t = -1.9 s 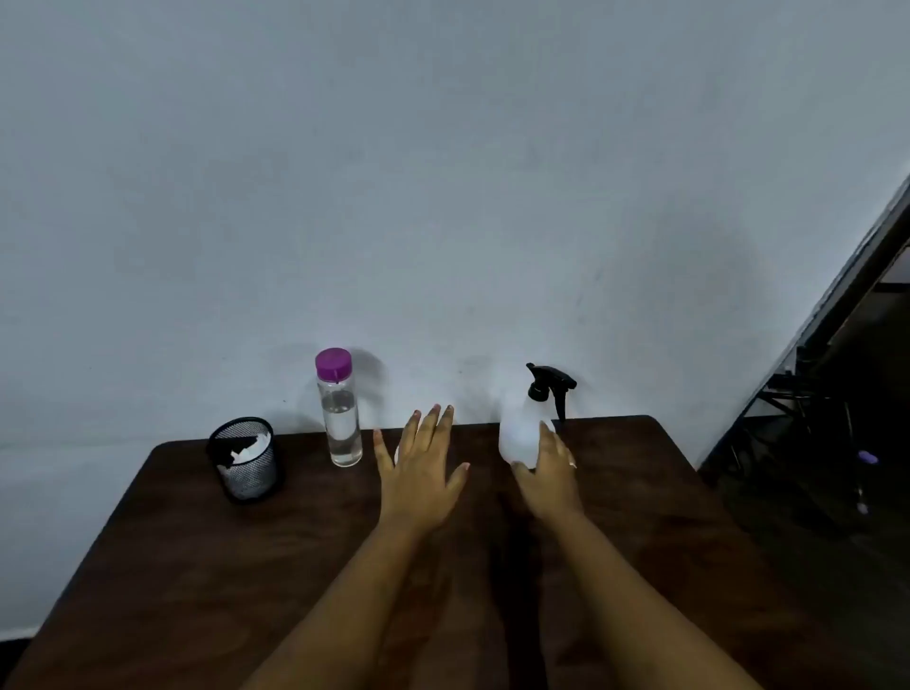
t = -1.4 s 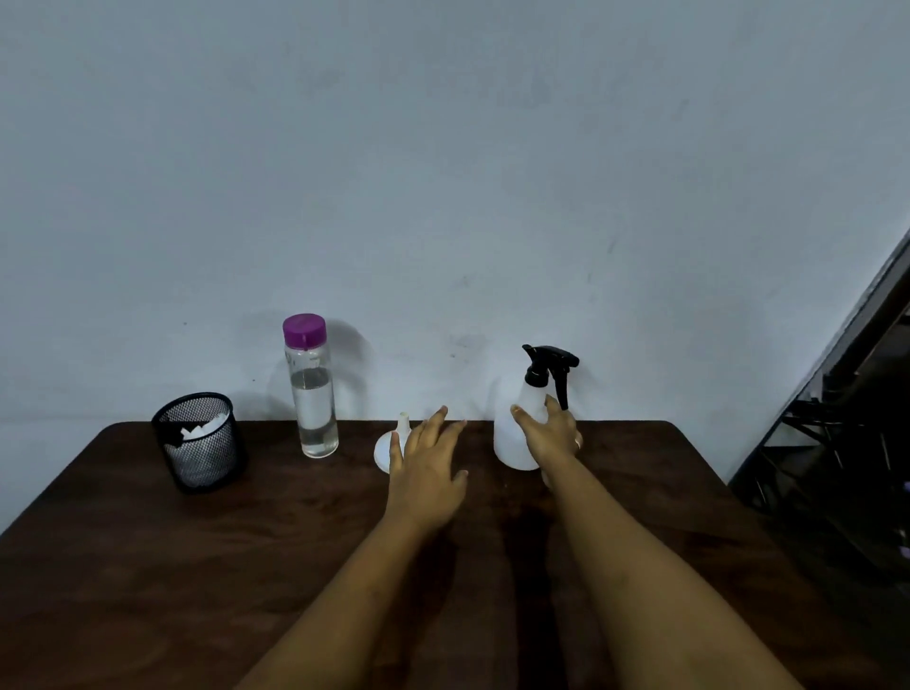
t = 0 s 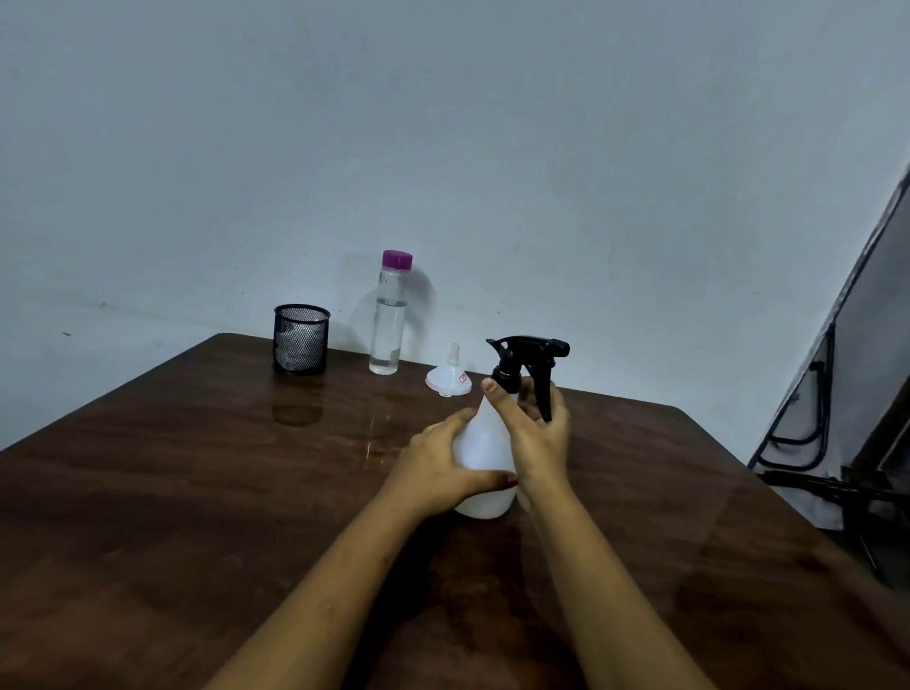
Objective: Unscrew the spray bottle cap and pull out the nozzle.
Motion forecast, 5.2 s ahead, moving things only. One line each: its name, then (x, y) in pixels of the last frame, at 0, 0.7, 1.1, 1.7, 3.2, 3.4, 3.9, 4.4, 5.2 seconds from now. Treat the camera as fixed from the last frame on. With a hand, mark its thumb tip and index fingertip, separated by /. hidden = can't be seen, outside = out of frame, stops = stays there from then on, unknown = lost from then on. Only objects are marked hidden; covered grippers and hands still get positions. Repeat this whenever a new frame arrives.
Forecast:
black spray nozzle with tube: (525, 356) (531, 355) (536, 353) (524, 349) (525, 346) (526, 346) (530, 345) (529, 343) (555, 298)
left hand: (513, 472)/(475, 401) (522, 478)/(483, 410) (522, 482)/(487, 412) (522, 478)/(490, 413) (523, 476)/(494, 411) (526, 477)/(498, 415) (522, 478)/(492, 409) (524, 476)/(497, 410) (532, 481)/(491, 416)
right hand: (484, 383)/(506, 376) (500, 381)/(508, 368) (527, 382)/(560, 362) (524, 382)/(564, 362) (500, 377)/(513, 375) (525, 376)/(505, 375) (526, 376)/(507, 371) (518, 381)/(513, 362) (544, 320)/(596, 277)

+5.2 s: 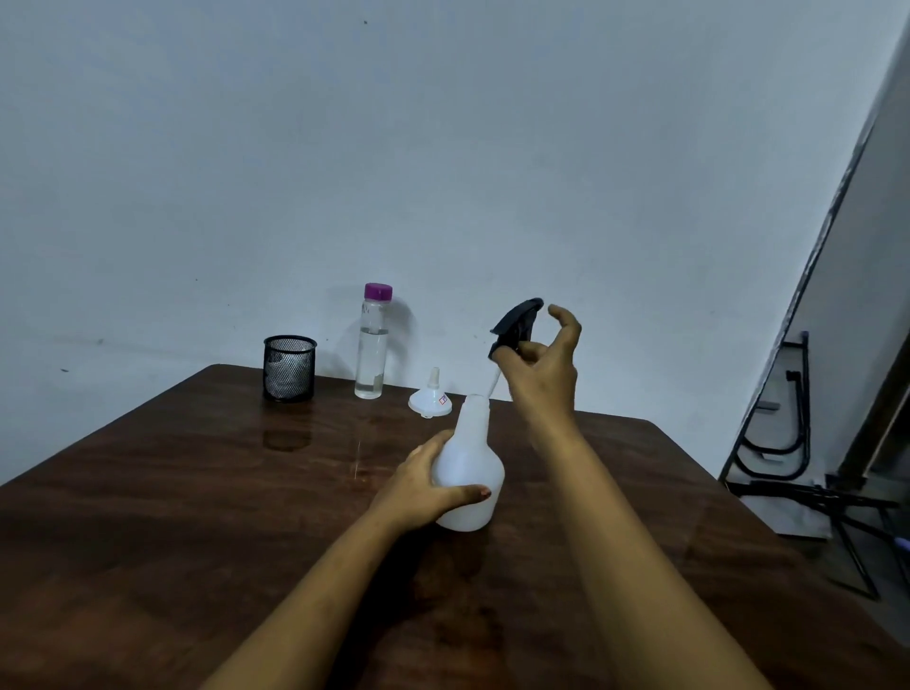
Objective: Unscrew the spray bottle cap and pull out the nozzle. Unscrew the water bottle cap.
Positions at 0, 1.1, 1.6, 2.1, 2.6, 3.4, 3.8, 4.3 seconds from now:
white plastic spray bottle: (468, 471) (473, 468) (475, 461) (480, 461) (486, 462) (506, 464) stops
black spray nozzle with tube: (516, 324) (681, 273) (584, 445) (594, 487) (612, 514) stops
left hand: (495, 489)/(462, 433) (494, 483)/(450, 423) (495, 474)/(451, 427) (501, 473)/(456, 428) (511, 477)/(464, 434) (425, 458)/(428, 409) (336, 390)/(333, 373) (321, 365)/(318, 352)
right hand: (500, 345)/(544, 306) (667, 283)/(732, 244) (598, 473)/(570, 442) (560, 518)/(578, 496) (514, 450)/(550, 430) (510, 412)/(571, 376) (382, 377)/(388, 362) (352, 338)/(393, 326)

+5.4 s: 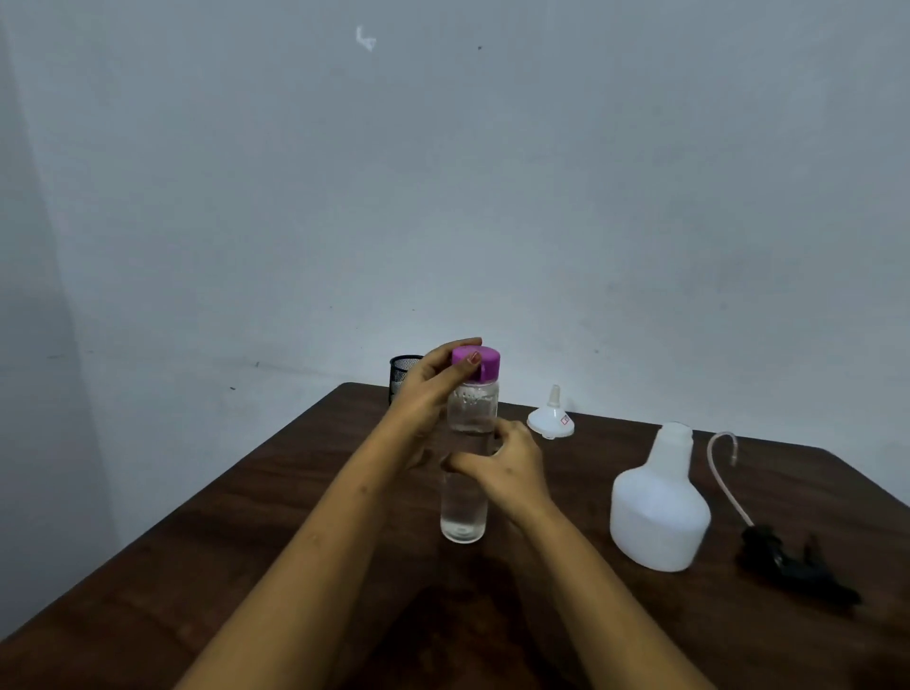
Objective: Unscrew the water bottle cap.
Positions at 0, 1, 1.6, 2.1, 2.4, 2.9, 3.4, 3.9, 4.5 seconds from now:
purple bottle cap: (476, 363) (487, 367) (479, 366) (485, 365) (487, 365) (484, 363) (489, 366) (495, 336) (406, 480)
left hand: (477, 356)/(482, 341) (524, 380)/(493, 361) (514, 384)/(441, 337) (524, 386)/(464, 331) (488, 373)/(479, 344) (522, 368)/(463, 322) (496, 354)/(494, 326) (532, 333)/(481, 299) (425, 512)/(416, 468)
right hand: (443, 458)/(464, 431) (449, 469)/(468, 443) (451, 472)/(466, 438) (448, 470)/(470, 437) (445, 470)/(477, 441) (446, 469)/(477, 447) (443, 473)/(479, 435) (442, 474)/(475, 442) (446, 477)/(474, 448)

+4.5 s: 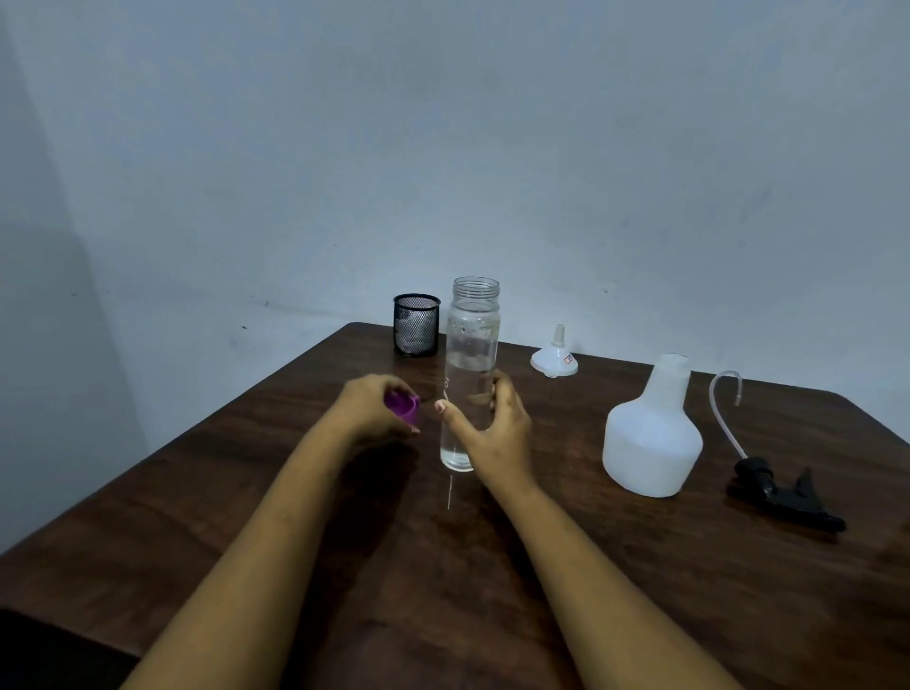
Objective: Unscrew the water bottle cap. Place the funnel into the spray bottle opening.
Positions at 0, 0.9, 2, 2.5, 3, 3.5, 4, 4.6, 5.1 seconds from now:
white plastic spray bottle: (654, 434) (654, 434) (654, 434) (654, 434) (654, 434) (660, 433) (629, 425) (609, 416) (602, 413)
clear water bottle: (469, 374) (441, 359) (446, 349) stops
purple bottle cap: (402, 407) (396, 432) stops
small white funnel: (555, 357) (555, 357) (558, 338) (527, 328) (609, 263) (730, 310) (662, 325) (633, 320) (622, 318)
left hand: (421, 437)/(414, 397) (406, 391)/(405, 347) (410, 328)/(409, 322) (408, 345)/(406, 339) (376, 291)/(364, 276) (692, 428)/(626, 367) (657, 428)/(608, 389) (626, 419)/(587, 383) (628, 414)/(573, 364)
right hand: (438, 402)/(470, 378) (417, 387)/(445, 374) (523, 347)/(546, 331) (496, 346)/(538, 310) (657, 232)/(614, 273) (770, 300)/(707, 332) (694, 296)/(653, 347) (616, 347)/(617, 355) (614, 355)/(623, 339)

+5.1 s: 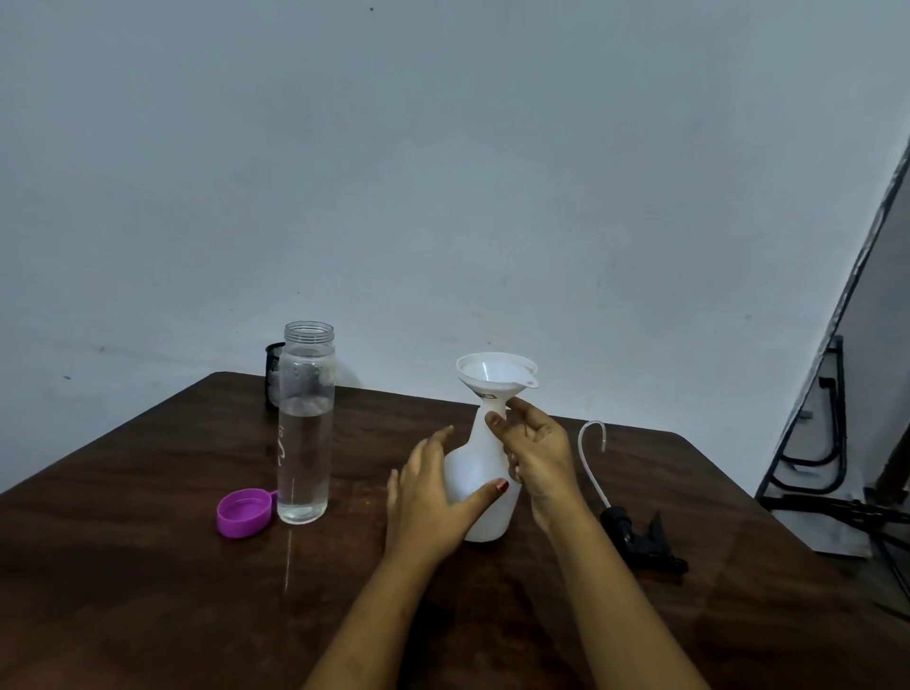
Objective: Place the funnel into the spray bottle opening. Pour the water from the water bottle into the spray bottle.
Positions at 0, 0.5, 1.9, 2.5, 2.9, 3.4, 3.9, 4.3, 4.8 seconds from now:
clear water bottle: (304, 424) (304, 424) (608, 396) (613, 392) (622, 383) (622, 375) (627, 371) stops
left hand: (502, 474)/(452, 422) (354, 388)/(277, 350) (513, 449)/(476, 411) (485, 455)/(466, 414) stops
right hand: (488, 413)/(498, 396) (523, 402)/(543, 377) (570, 391)/(585, 352) (572, 387)/(570, 341) (581, 382)/(569, 326) (580, 377)/(554, 320) (584, 375)/(558, 319) stops

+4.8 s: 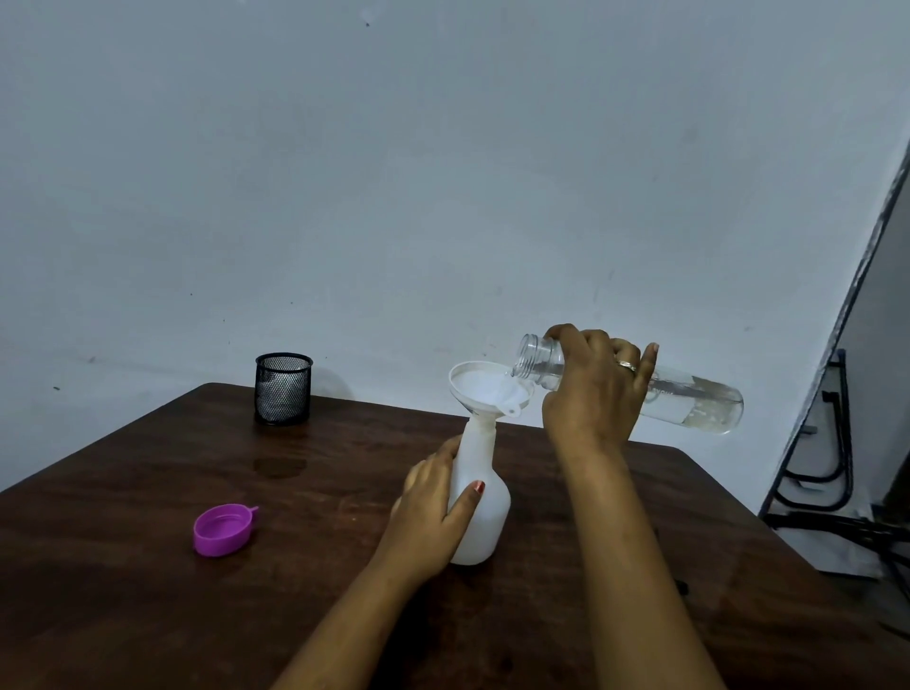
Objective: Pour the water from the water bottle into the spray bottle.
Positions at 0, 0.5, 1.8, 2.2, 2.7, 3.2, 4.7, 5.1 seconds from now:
right hand: (582, 392)/(553, 334) (582, 388)/(553, 330) (576, 374)/(546, 324) stops

